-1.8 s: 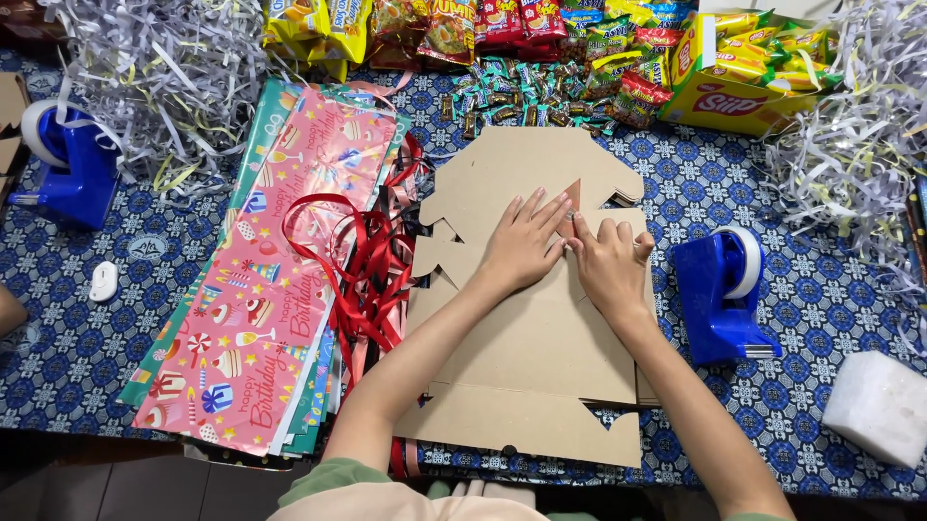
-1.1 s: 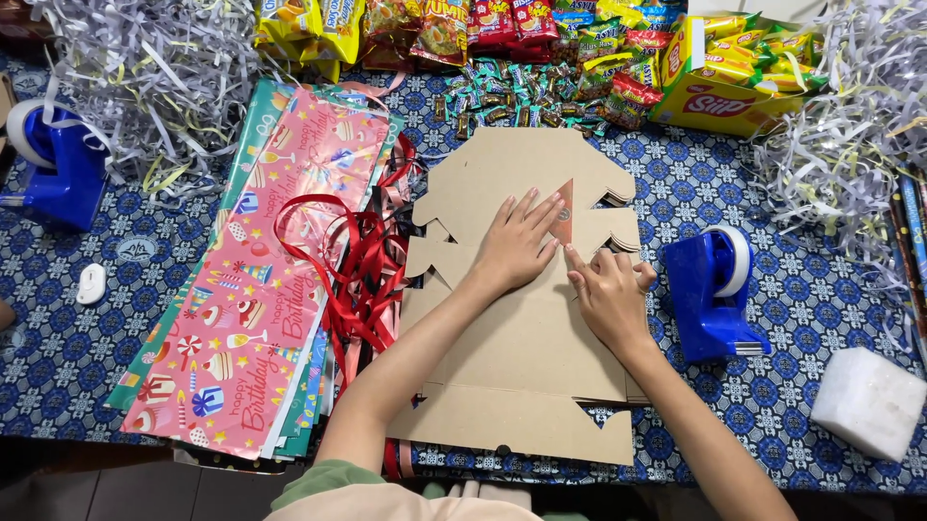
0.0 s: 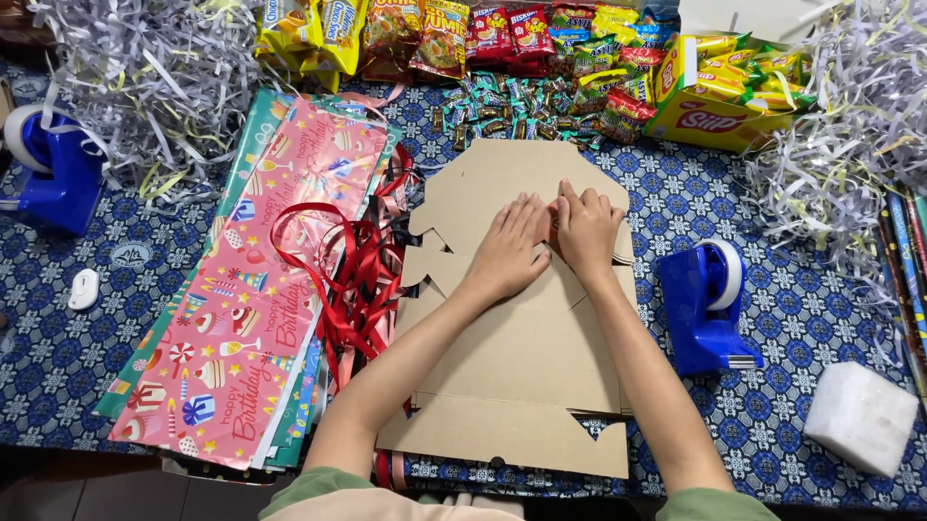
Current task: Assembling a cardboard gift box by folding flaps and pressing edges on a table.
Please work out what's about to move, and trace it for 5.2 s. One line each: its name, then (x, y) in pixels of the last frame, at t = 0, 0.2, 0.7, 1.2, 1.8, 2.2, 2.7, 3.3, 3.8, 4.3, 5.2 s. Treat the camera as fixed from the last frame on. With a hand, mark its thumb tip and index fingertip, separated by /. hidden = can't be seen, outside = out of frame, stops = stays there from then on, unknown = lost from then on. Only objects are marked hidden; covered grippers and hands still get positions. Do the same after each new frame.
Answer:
brown cardboard box blank: (513, 310) (514, 311) (516, 310) (519, 305) (523, 300) stops
left hand: (548, 254)/(544, 208) (555, 255)/(532, 205) (554, 270)/(563, 239) (521, 226)/(525, 201) (455, 214)/(422, 190) (453, 209)/(436, 194) (459, 212)/(444, 201) (454, 201)/(452, 199) (459, 213)/(464, 198) (480, 224)/(482, 212) (480, 225)/(472, 219)
right hand: (560, 199)/(564, 184) (572, 198)/(576, 172) (558, 213)/(573, 216) (598, 229)/(596, 200) (595, 220)/(590, 192) (594, 208)/(606, 176) (504, 243)/(497, 213) (476, 223)/(476, 194) (476, 226)/(477, 194) (492, 210)/(488, 187) (482, 228)/(483, 192)

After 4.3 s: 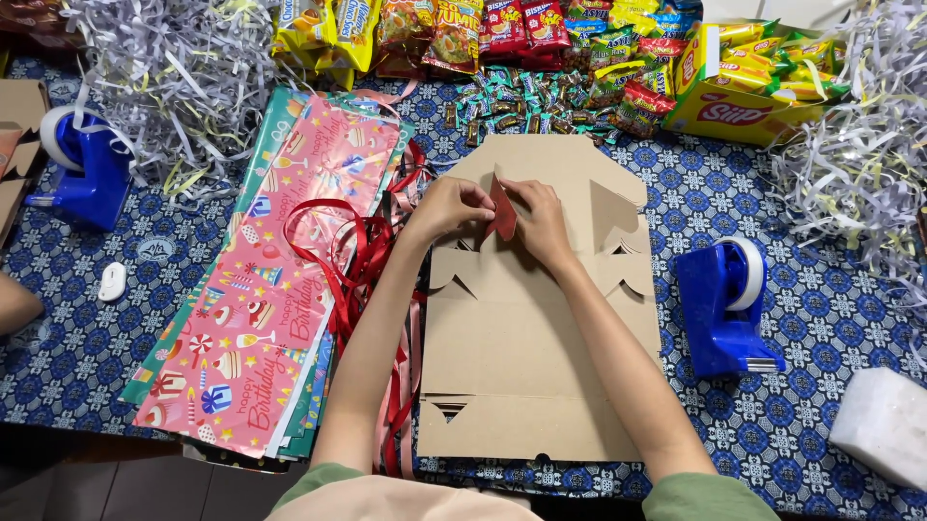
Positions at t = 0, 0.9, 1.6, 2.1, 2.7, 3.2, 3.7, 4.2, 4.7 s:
left hand: (492, 220)/(493, 208) (492, 222)/(484, 215) (482, 242)/(484, 225) (480, 260)/(486, 236) (485, 277)/(486, 242) (506, 296)/(487, 255) (515, 304)/(487, 260) stops
right hand: (504, 206)/(500, 183) (494, 224)/(495, 188) (497, 218)/(488, 198) (506, 221)/(483, 197) (502, 220)/(482, 192) (494, 206)/(479, 186) (489, 203)/(479, 188) (491, 242)/(476, 227) (493, 261)/(480, 243)

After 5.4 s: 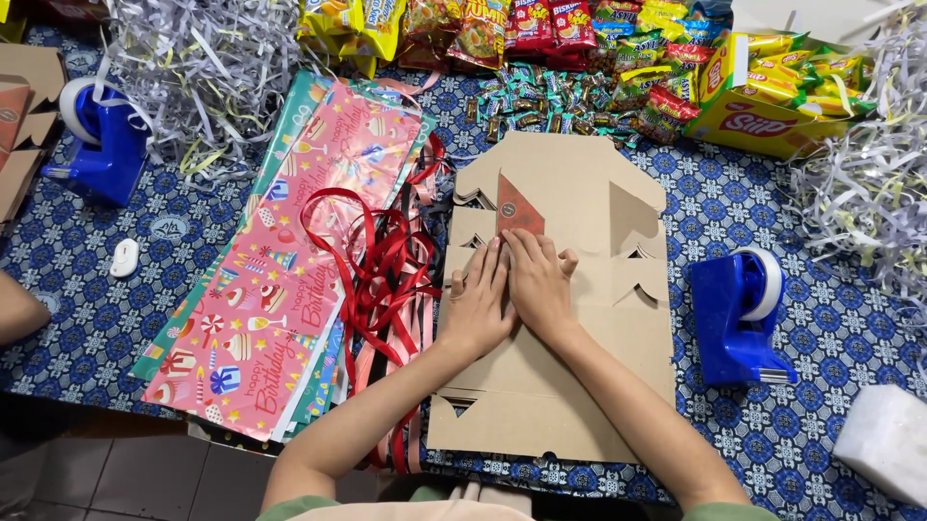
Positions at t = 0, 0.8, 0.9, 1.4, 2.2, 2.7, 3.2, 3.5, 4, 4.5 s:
left hand: (515, 301)/(506, 252) (528, 302)/(506, 253) (527, 300)/(505, 254) (529, 300)/(505, 255) (528, 304)/(502, 273) (525, 304)/(527, 275) (536, 295)/(536, 277) (540, 260)/(534, 220) (533, 203)/(516, 167) (531, 177)/(537, 162)
right hand: (525, 266)/(506, 234) (505, 233)/(498, 215) (502, 222)/(498, 204) (497, 188)/(496, 172) (498, 250)/(494, 235) (547, 228)/(564, 193) (512, 251)/(522, 202) (565, 223)/(557, 196) (570, 222)/(606, 193) (565, 205)/(581, 176)

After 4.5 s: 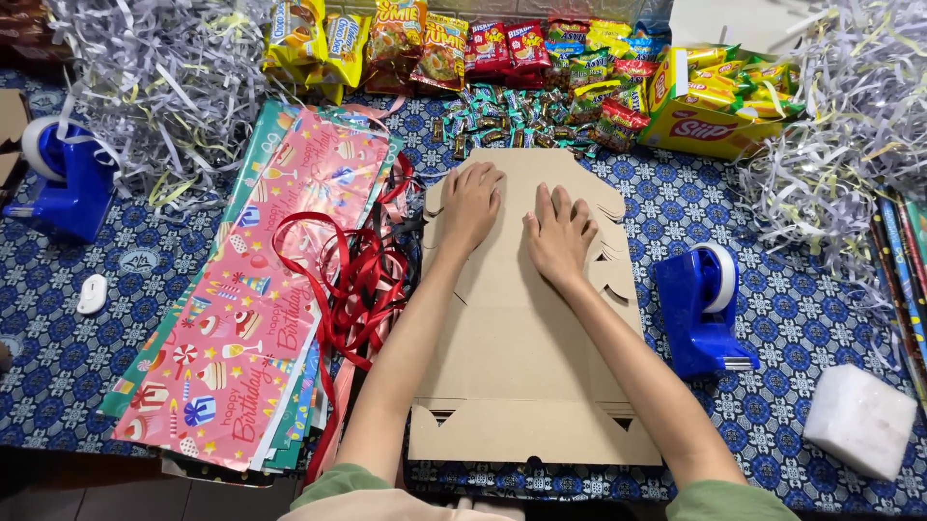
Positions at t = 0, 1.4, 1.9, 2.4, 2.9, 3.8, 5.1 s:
left hand: (498, 190)/(502, 176) (497, 180)/(504, 176) (496, 178)/(504, 182) (496, 180)/(504, 185) (503, 187)/(499, 193) (507, 219)/(517, 188) (500, 216)/(507, 195)
right hand: (531, 215)/(545, 187) (548, 179)/(539, 175) (548, 181)/(542, 182) (552, 181)/(543, 188) (551, 187)/(545, 194) (547, 197)/(535, 198) (573, 200)/(555, 194)

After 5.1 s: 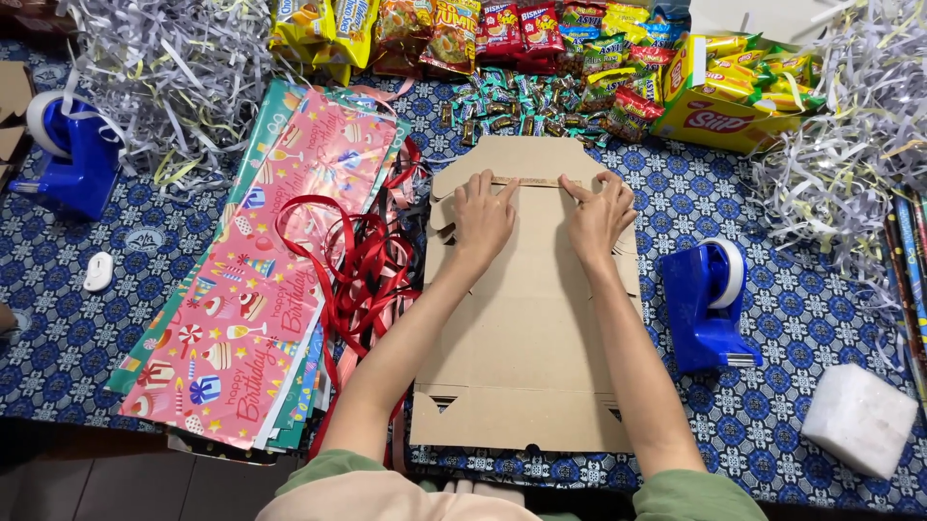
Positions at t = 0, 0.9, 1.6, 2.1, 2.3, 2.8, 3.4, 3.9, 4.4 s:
left hand: (506, 206)/(514, 185) (506, 203)/(511, 185) (510, 203)/(487, 182) (514, 202)/(514, 184) stops
right hand: (581, 192)/(562, 185) (587, 201)/(581, 184) (587, 204)/(581, 183) (578, 201)/(579, 183) (564, 198)/(566, 184) (537, 202)/(534, 192) (531, 194)/(527, 190) (558, 187)/(557, 190) (577, 185)/(576, 189)

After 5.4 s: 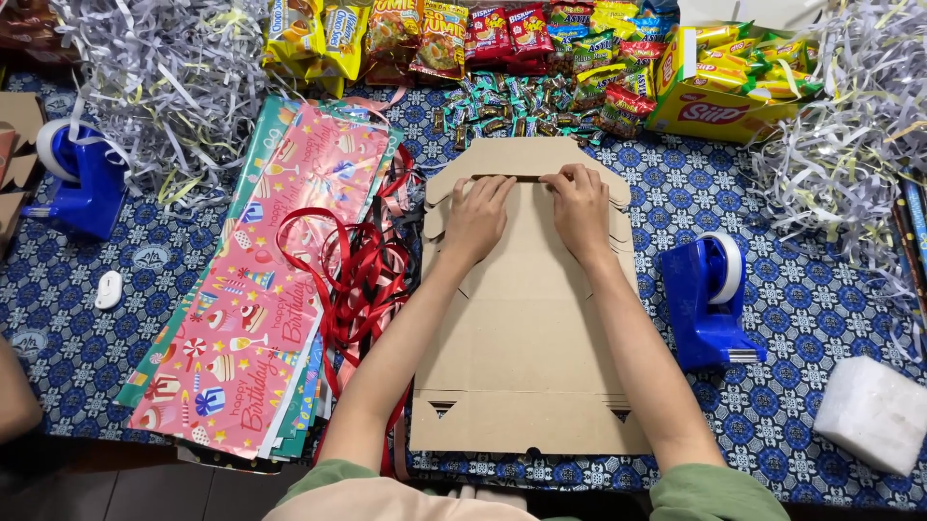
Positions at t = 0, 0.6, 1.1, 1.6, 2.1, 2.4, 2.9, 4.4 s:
brown cardboard box blank: (529, 304) (528, 301) (528, 300) (535, 276) (534, 294) (531, 297) (532, 324) (533, 309)
left hand: (501, 204)/(513, 181) (501, 204)/(504, 173) (501, 201)/(521, 181) (533, 282)/(525, 276) (528, 314)/(529, 275) (528, 315)/(528, 278) (530, 312)/(523, 287) (522, 329)/(510, 318)
right hand: (556, 189)/(545, 184) (551, 190)/(548, 169) (550, 185)/(558, 170) (586, 127)/(580, 129) (582, 197)/(572, 195) (598, 213)/(582, 213) (586, 351)/(550, 316) (556, 360)/(508, 261)

